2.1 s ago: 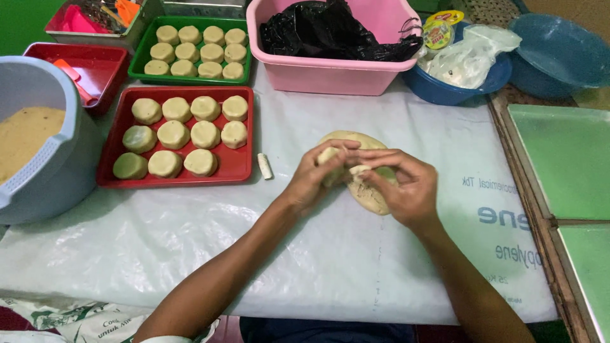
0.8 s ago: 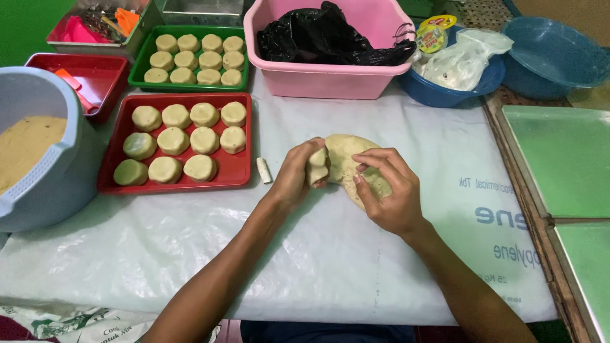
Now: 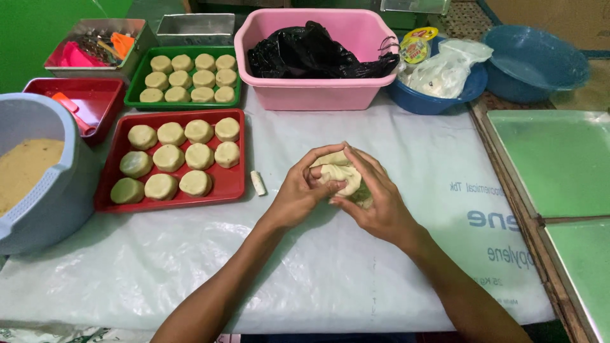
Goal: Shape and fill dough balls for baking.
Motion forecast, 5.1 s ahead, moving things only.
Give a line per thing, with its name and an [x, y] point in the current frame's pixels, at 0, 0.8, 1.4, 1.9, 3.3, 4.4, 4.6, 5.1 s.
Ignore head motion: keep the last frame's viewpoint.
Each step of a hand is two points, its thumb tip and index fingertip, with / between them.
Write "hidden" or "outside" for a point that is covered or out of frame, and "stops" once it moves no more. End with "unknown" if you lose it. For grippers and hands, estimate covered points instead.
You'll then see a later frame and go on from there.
small piece of pale dough: [339, 178] [334, 192] [310, 183] [359, 193] [329, 188] [318, 173] [316, 175] [330, 189]
left hand: [342, 186]/[340, 145] [340, 176]/[344, 146] [324, 161]/[314, 195] [313, 166]/[346, 164] [357, 187]/[356, 168] [339, 182]/[327, 159] [336, 183]/[322, 155] [345, 185]/[354, 167]
right hand: [332, 197]/[342, 149] [329, 196]/[328, 178] [349, 195]/[349, 172] [342, 195]/[338, 171] [333, 208]/[339, 158] [355, 185]/[349, 183] [360, 175]/[353, 164] [349, 194]/[351, 168]

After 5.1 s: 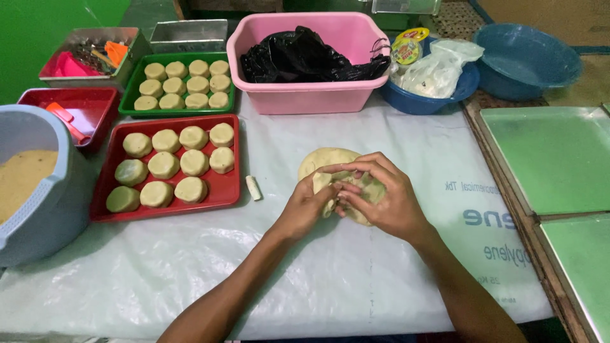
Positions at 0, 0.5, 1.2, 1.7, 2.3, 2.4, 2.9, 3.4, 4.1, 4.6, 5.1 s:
small piece of pale dough: [324, 190] [297, 194] [349, 198] [403, 187] [326, 196] [326, 196] [311, 199] [337, 202] [392, 195] [332, 199] [322, 190]
left hand: [339, 185]/[348, 166] [294, 159]/[294, 198] [297, 161]/[355, 166] [319, 177]/[347, 161] [339, 183]/[335, 156] [342, 188]/[336, 157] [326, 172]/[326, 210] [312, 173]/[339, 166] [309, 169]/[340, 169] [310, 169]/[322, 156] [342, 190]/[343, 171]
right hand: [343, 194]/[343, 167] [347, 188]/[344, 175] [337, 196]/[323, 180] [408, 153]/[396, 198] [321, 212]/[324, 163] [322, 209]/[329, 165] [334, 206]/[340, 168] [315, 223]/[320, 177] [371, 177]/[367, 196] [335, 221]/[318, 190] [327, 212]/[337, 156]

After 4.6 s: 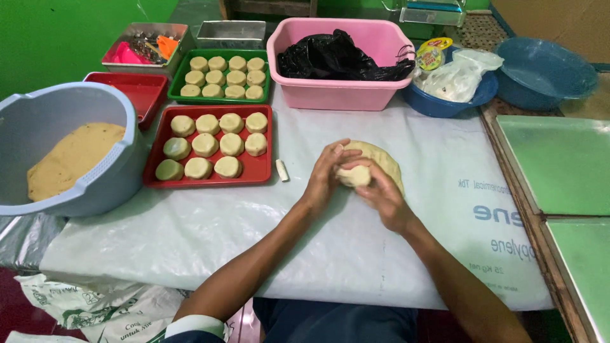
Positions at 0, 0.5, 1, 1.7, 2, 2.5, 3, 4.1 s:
small piece of pale dough: [355, 175] [346, 168] [334, 172] [333, 178] [339, 173] [366, 170] [411, 177] [359, 176]
left hand: [337, 147]/[347, 141] [364, 168]/[366, 153] [356, 158]/[345, 186] [338, 146]/[340, 184] [350, 151]/[348, 184] [324, 142]/[362, 155] [347, 156]/[363, 154] [360, 157]/[363, 176]
right hand: [357, 191]/[343, 165] [350, 185]/[363, 135] [362, 183]/[362, 161] [370, 168]/[368, 156] [360, 174]/[360, 160] [365, 172]/[357, 151] [389, 158]/[391, 187] [363, 164]/[354, 163]

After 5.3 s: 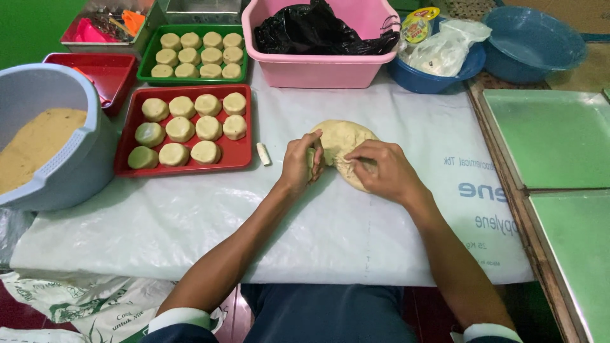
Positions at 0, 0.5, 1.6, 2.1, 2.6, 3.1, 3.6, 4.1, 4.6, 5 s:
small piece of pale dough: [311, 160] [312, 161] [317, 158] [323, 162] [339, 159] [394, 139] [379, 140] [376, 140] [376, 145] [380, 147]
left hand: [317, 129]/[319, 162] [317, 129]/[319, 157] [326, 135]/[326, 151] [335, 135]/[337, 159] [312, 123]/[342, 131] [318, 129]/[352, 136] [315, 128]/[345, 135] [322, 133]/[342, 137] stops
right hand: [355, 164]/[349, 161] [345, 163]/[344, 162] [354, 167]/[369, 148] [373, 132]/[378, 128] [316, 181]/[320, 138] [385, 126]/[373, 116] [366, 139]/[365, 114] [362, 155]/[365, 116] [361, 147]/[357, 120] [360, 151]/[358, 127]

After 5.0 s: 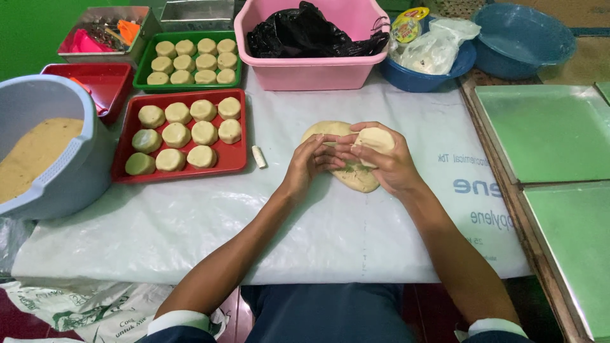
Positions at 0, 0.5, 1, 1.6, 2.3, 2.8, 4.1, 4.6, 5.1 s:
small piece of pale dough: [375, 144] [370, 149] [367, 146] [371, 138] [373, 137] [320, 154] [338, 139] [344, 141] [342, 135]
left hand: [319, 136]/[338, 138] [320, 136]/[338, 137] [319, 136]/[336, 140] [317, 135]/[337, 137] [317, 135]/[338, 137] [300, 126]/[336, 121] [332, 139]/[324, 133] [347, 148]/[339, 143] [328, 147]/[328, 142]
right hand: [354, 149]/[352, 125] [359, 137]/[348, 133] [369, 125]/[346, 123] [361, 150]/[358, 109] [364, 155]/[361, 106] [314, 179]/[303, 127] [337, 145]/[337, 126] [348, 140]/[353, 114] [356, 134]/[352, 121]

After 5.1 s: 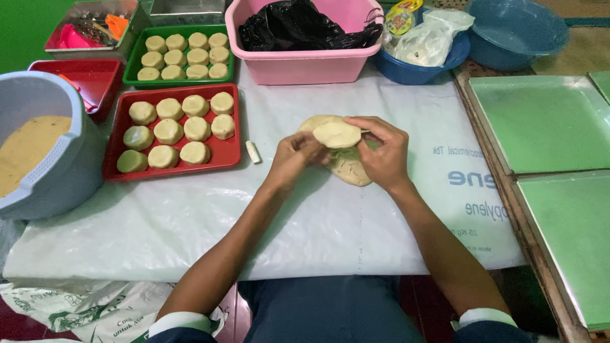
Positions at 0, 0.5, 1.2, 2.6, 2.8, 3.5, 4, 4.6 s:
small piece of pale dough: [336, 134] [327, 141] [332, 138] [344, 140] [341, 144] [307, 152] [304, 155] [339, 151]
left hand: [322, 147]/[323, 141] [327, 143]/[325, 133] [323, 136]/[325, 137] [337, 152]/[339, 128] [340, 155]/[339, 134] [322, 137]/[325, 149] [305, 128]/[300, 170] [299, 124]/[337, 127]
right hand: [351, 133]/[347, 120] [346, 158]/[334, 119] [347, 134]/[339, 114] [345, 143]/[342, 145] [346, 145]/[341, 146] [332, 160]/[330, 141] [334, 156]/[331, 150] [329, 156]/[325, 136]

